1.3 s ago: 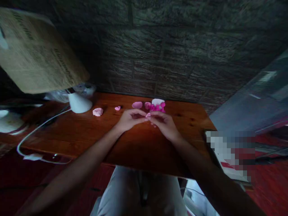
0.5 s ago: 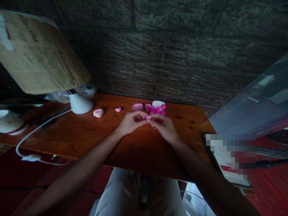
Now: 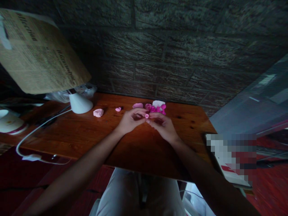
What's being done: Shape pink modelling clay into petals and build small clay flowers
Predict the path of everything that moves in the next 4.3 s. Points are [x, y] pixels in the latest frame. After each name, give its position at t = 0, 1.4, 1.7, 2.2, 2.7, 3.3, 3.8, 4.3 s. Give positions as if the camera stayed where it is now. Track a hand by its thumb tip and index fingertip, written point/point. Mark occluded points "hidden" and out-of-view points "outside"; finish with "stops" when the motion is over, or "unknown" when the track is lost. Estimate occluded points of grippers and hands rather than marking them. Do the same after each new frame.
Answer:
small pink clay petal: [147, 116] [145, 114] [146, 115] [148, 114] [141, 102] [139, 102] [139, 105] [138, 105]
left hand: [148, 120]/[147, 113] [145, 117]/[145, 111] [146, 118]/[146, 111] [144, 117]/[144, 110] [137, 114]/[139, 110] stops
right hand: [147, 121]/[147, 117] [144, 118]/[145, 114] [145, 118]/[145, 115] [146, 117]/[146, 114] [140, 102]/[140, 98] [139, 104]/[137, 103] [137, 105]/[141, 106] [136, 106]/[141, 105]

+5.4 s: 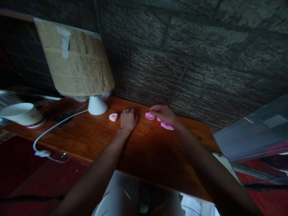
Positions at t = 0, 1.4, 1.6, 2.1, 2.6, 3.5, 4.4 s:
small pink clay lump: hidden [160, 128] [160, 127] [161, 129] [161, 131] [149, 118] [132, 118]
small pink clay piece: hidden hidden hidden hidden hidden [162, 131] [160, 138]
left hand: [135, 114]/[135, 110] [162, 133]/[162, 128] [162, 132]/[161, 128] [162, 131]/[162, 131] [164, 132]/[160, 134] [152, 116]/[148, 118] [132, 121]/[131, 119]
right hand: [149, 112]/[147, 112] [162, 130]/[159, 128] [163, 131]/[160, 126] [163, 132]/[160, 129] [161, 133]/[159, 133] [164, 133]/[160, 127] [162, 140]/[156, 138]

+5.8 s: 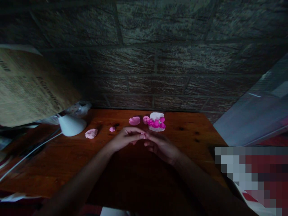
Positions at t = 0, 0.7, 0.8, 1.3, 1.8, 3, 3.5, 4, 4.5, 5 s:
left hand: [145, 137]/[145, 136] [145, 137]/[147, 133] [145, 137]/[147, 135] [145, 136]/[143, 139] [144, 135]/[144, 138] [146, 135]/[143, 145] [146, 134]/[145, 142] [146, 135]/[145, 141] [146, 136]/[141, 143] [146, 137]/[148, 133]
right hand: [144, 134]/[143, 133] [143, 135]/[140, 135] [143, 135]/[141, 133] [143, 135]/[141, 133] [143, 134]/[139, 135] [144, 138]/[141, 135] [148, 135]/[144, 134] [146, 137]/[143, 135] [145, 139]/[142, 140] [143, 138]/[141, 138]

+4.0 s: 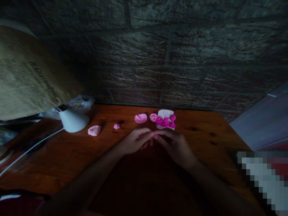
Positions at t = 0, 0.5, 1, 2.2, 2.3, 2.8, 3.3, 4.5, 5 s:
small pink clay piece: [155, 136] [153, 136] [153, 135] [154, 135] [154, 135] [154, 141] [152, 141] [153, 137] [153, 137]
left hand: [154, 135]/[153, 141] [154, 136]/[148, 144] [154, 138]/[156, 133] [155, 136]/[154, 134] [154, 136]/[153, 135] [154, 140]/[152, 143] [154, 141]/[156, 138] [155, 135]/[158, 135] [147, 123]/[148, 126]
right hand: [154, 137]/[150, 134] [152, 139]/[149, 140] [152, 139]/[148, 139] [153, 140]/[151, 137] [154, 142]/[150, 137] [154, 141]/[151, 149] [151, 143]/[150, 145] [153, 139]/[150, 136] [153, 136]/[152, 138]

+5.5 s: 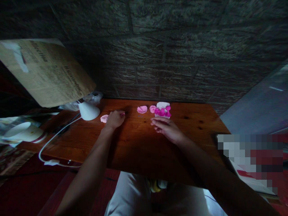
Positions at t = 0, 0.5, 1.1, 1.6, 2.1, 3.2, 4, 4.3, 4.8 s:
small pink clay lump: [123, 114] [130, 116] stops
small pink clay piece: [152, 121] [151, 125] [153, 121] [153, 122] [152, 121] [152, 121] [150, 117] [147, 116] [150, 116]
left hand: [124, 116]/[127, 116] [134, 118]/[135, 115] [155, 126]/[157, 120] [154, 125]/[155, 121] [152, 123]/[155, 121] [151, 121]/[153, 120] [151, 118]/[152, 116] [150, 119]/[148, 117] [150, 117]/[151, 116]
right hand: [152, 123]/[151, 120] [149, 126]/[149, 127] [152, 121]/[150, 121] [152, 122]/[151, 121] [151, 123]/[149, 125] [152, 122]/[150, 122] stops

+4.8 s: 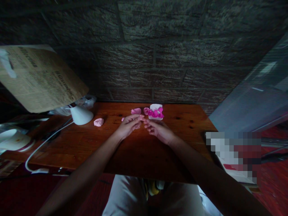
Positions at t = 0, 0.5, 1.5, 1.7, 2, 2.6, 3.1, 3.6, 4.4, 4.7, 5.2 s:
small pink clay piece: [142, 118] [141, 119] [143, 120] [143, 119] [143, 119] [146, 122] [145, 123] [147, 123] [146, 121] stops
left hand: [142, 119]/[144, 117] [142, 118]/[144, 119] [144, 120]/[145, 116] [144, 121]/[145, 117] [144, 121]/[145, 116] [148, 125]/[150, 120] [146, 122]/[148, 118] [145, 124]/[146, 121] [146, 121]/[147, 121] stops

